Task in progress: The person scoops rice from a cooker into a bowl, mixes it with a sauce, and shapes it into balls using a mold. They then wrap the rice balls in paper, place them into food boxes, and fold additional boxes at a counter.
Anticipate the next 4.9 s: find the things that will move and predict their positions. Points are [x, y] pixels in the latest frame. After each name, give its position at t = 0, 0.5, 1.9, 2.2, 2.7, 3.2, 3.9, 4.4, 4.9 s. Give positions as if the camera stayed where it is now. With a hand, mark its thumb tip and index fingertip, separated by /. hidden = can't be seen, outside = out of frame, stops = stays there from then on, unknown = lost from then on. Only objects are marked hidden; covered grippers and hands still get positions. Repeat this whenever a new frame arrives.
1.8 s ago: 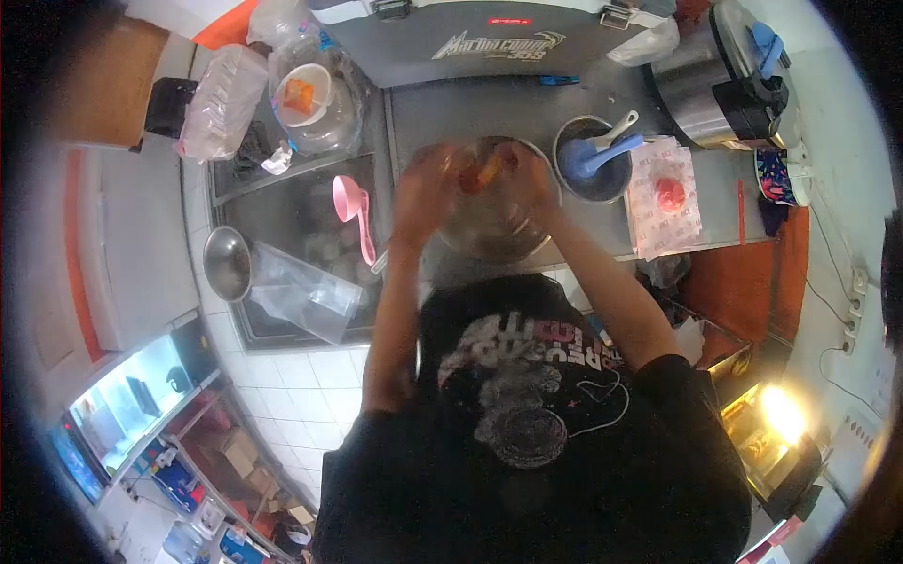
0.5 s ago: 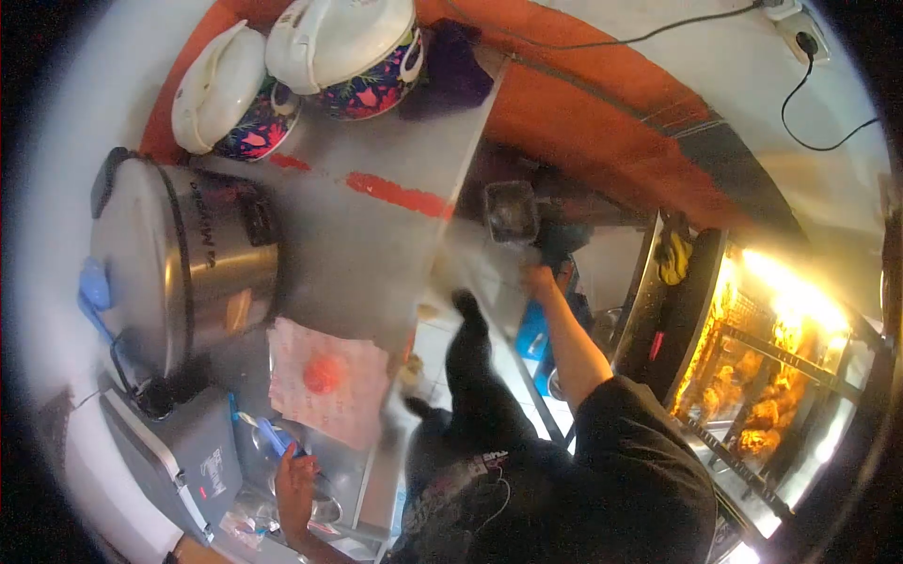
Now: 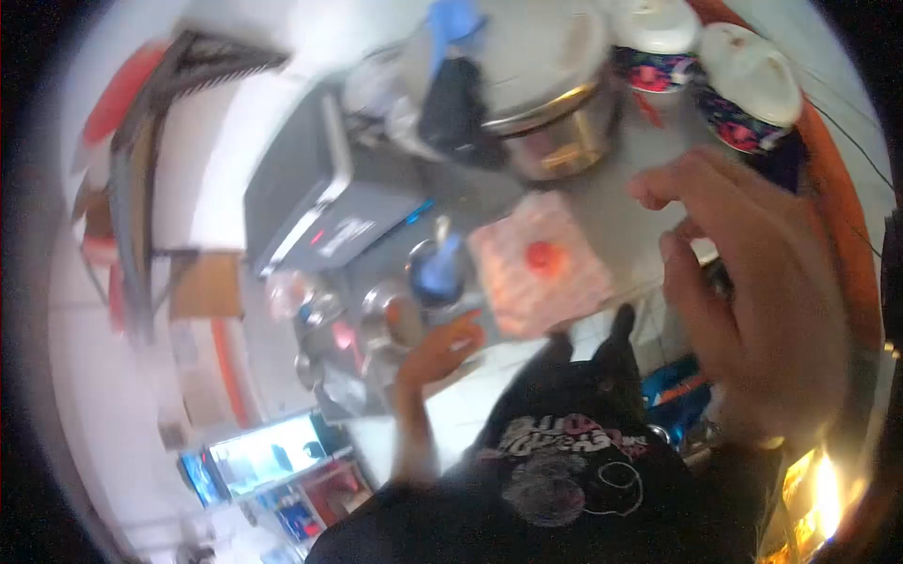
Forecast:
blue rice scoop mold: [451, 25] [451, 25] [540, 56] [557, 77] [531, 112] [535, 86] [506, 116] [496, 117] [484, 118]
rice cooker lid: [515, 49] [515, 49] outside outside outside hidden hidden hidden outside
left hand: [476, 345]/[481, 321] [406, 336]/[408, 309] outside [356, 57]/[381, 36] [332, 56]/[358, 35] unknown
right hand: [702, 241]/[667, 185] [302, 162]/[309, 135] [547, 45]/[547, 40] [566, 62]/[569, 61] [538, 97]/[550, 101] [551, 78]/[555, 76] [520, 102]/[537, 105] unknown

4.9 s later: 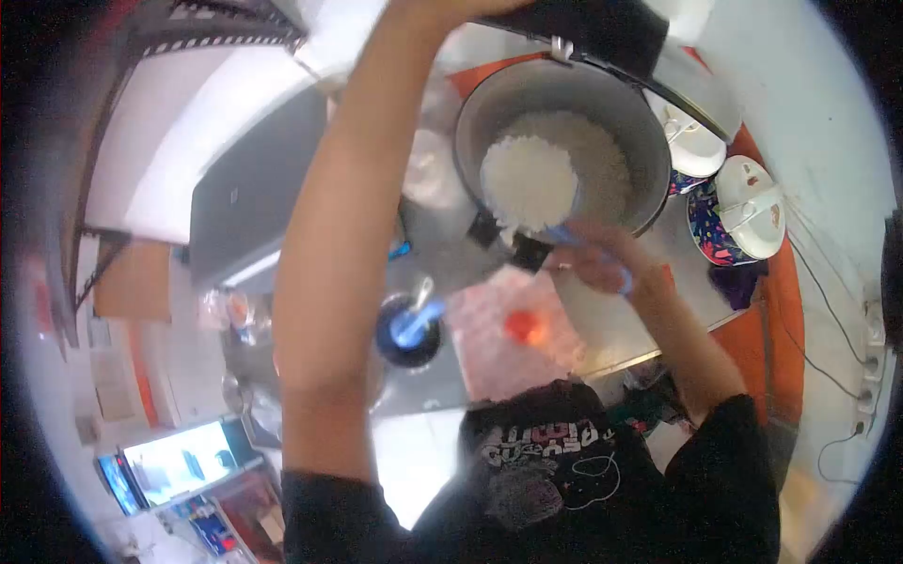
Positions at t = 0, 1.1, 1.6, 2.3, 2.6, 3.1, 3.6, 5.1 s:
blue rice scoop mold: [553, 226] [357, 372] [317, 357] [611, 82] [585, 106] [573, 123] stops
rice cooker lid: [642, 59] [537, 138] stops
translucent white rice paddle: hidden [309, 389] [309, 389] [318, 379] [296, 400] [329, 363] [342, 362] [348, 353]
portion of rice: [529, 180] [369, 351] [337, 358] stops
left hand: [646, 7]/outside [319, 448]/[323, 447] [318, 438]/[318, 430] [315, 402]/[315, 392] [309, 417]/[304, 412] [338, 402]/[333, 392] [333, 397]/[321, 381] [330, 392]/[321, 378]
right hand: [570, 236]/[571, 264] [358, 379]/[362, 380] [328, 371]/[325, 351] [651, 127]/[646, 98] [625, 119]/[629, 90] [338, 397]/[345, 392] [345, 369]/[358, 368] [353, 352]/[357, 349]

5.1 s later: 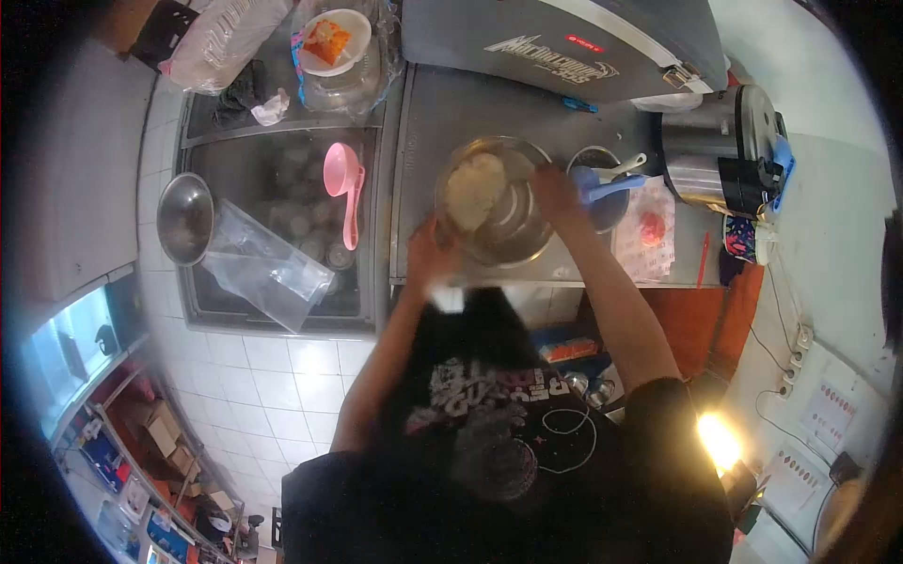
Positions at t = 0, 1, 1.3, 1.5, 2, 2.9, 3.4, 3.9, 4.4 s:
translucent white rice paddle: [504, 183] [475, 204] [498, 177] [492, 171] [480, 217] [473, 191] [519, 166] [485, 207] [481, 206]
right hand: [535, 186]/[535, 184] [491, 227]/[496, 225] [525, 196]/[527, 193] [524, 180]/[520, 172] [497, 243]/[503, 226] [493, 225]/[500, 202] [534, 194]/[532, 182] [506, 240]/[501, 225] [512, 221]/[514, 222]

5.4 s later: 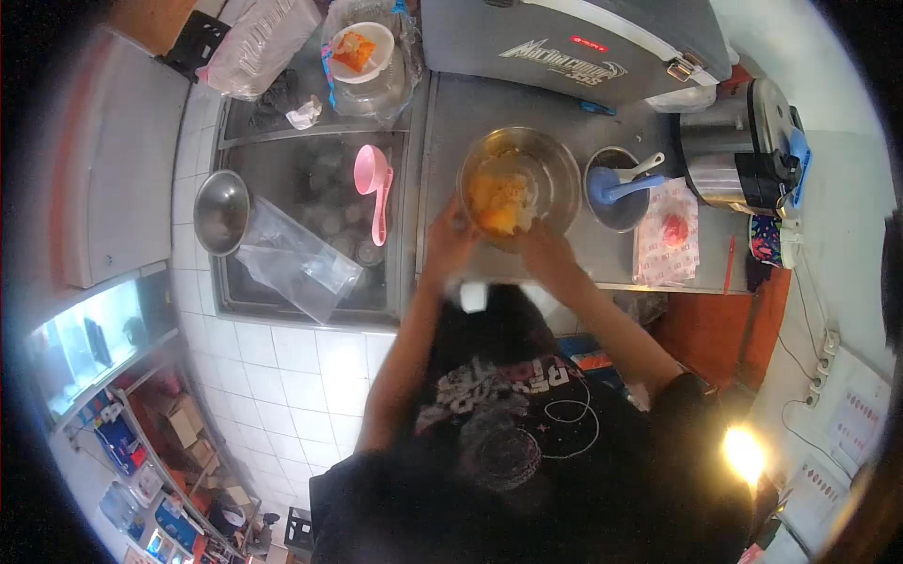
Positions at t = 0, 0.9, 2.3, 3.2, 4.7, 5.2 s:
translucent white rice paddle: [501, 202] [504, 201] [509, 165] [511, 197] [499, 214] [496, 183]
right hand: [524, 238]/[522, 224] [511, 231]/[511, 220] [534, 177]/[528, 163] [545, 225]/[543, 219] [531, 214]/[533, 211] [518, 184]/[517, 173]

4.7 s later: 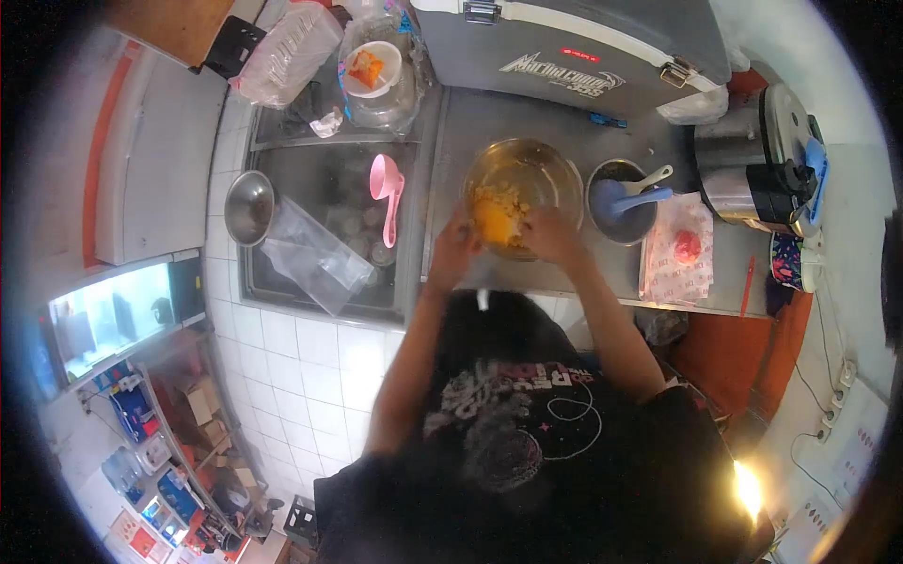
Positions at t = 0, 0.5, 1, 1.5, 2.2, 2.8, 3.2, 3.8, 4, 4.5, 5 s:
translucent white rice paddle: [497, 223] [497, 193] [500, 221] [507, 217] [549, 205] [485, 205] [522, 205] [511, 185] [491, 221] [553, 215] [535, 179]
portion of rice: [498, 217] [497, 203] [504, 214] [504, 208] [508, 210] [488, 197] [496, 199] [499, 205] [496, 209] [505, 210] [502, 200]
left hand: [482, 236]/[462, 202] [477, 235]/[461, 206] [480, 232]/[469, 198] [482, 236]/[471, 202] [481, 236]/[481, 222] [476, 231]/[462, 199] [480, 239]/[475, 215] [476, 235]/[474, 214] [468, 236]/[459, 201] stops
right hand: [527, 223]/[530, 221] [517, 194]/[518, 183] [523, 242]/[522, 230] [531, 252]/[531, 248] [564, 214]/[569, 211] [491, 230]/[503, 224] [538, 223]/[545, 214] [532, 191]/[535, 179] [504, 244]/[509, 244] [569, 237]/[572, 229] [542, 194]/[548, 185]

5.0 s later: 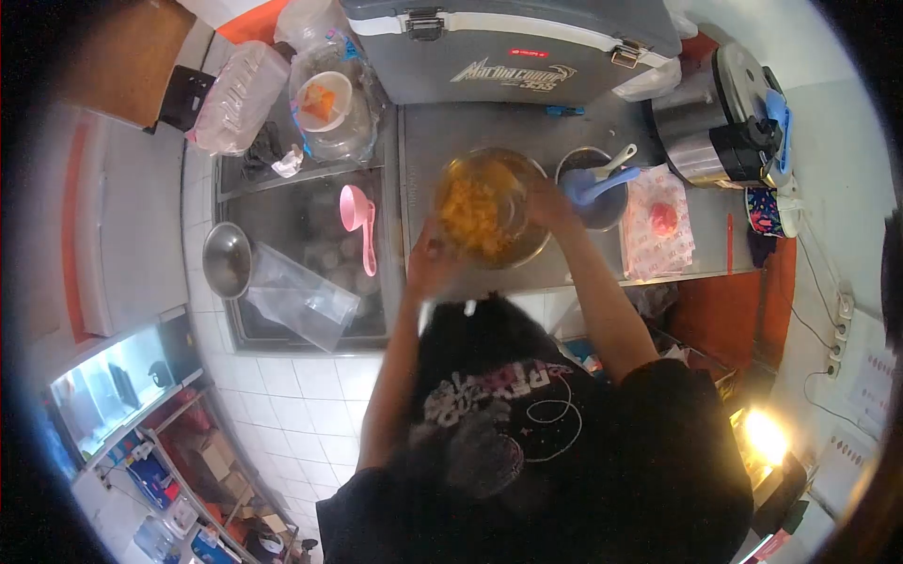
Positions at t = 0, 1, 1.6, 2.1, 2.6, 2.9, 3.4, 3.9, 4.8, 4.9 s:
translucent white rice paddle: [502, 183] [486, 239] [468, 234] [488, 225] [473, 226] [468, 216] [484, 230] [521, 178] [469, 228] [468, 227]
right hand: [512, 197]/[517, 188] [516, 255]/[520, 255] [492, 263]/[502, 256] [512, 220]/[516, 222] [480, 260]/[482, 254] [496, 219]/[498, 222] [518, 229]/[521, 228] [536, 194]/[539, 184] [498, 249]/[500, 242] [486, 260]/[484, 247]

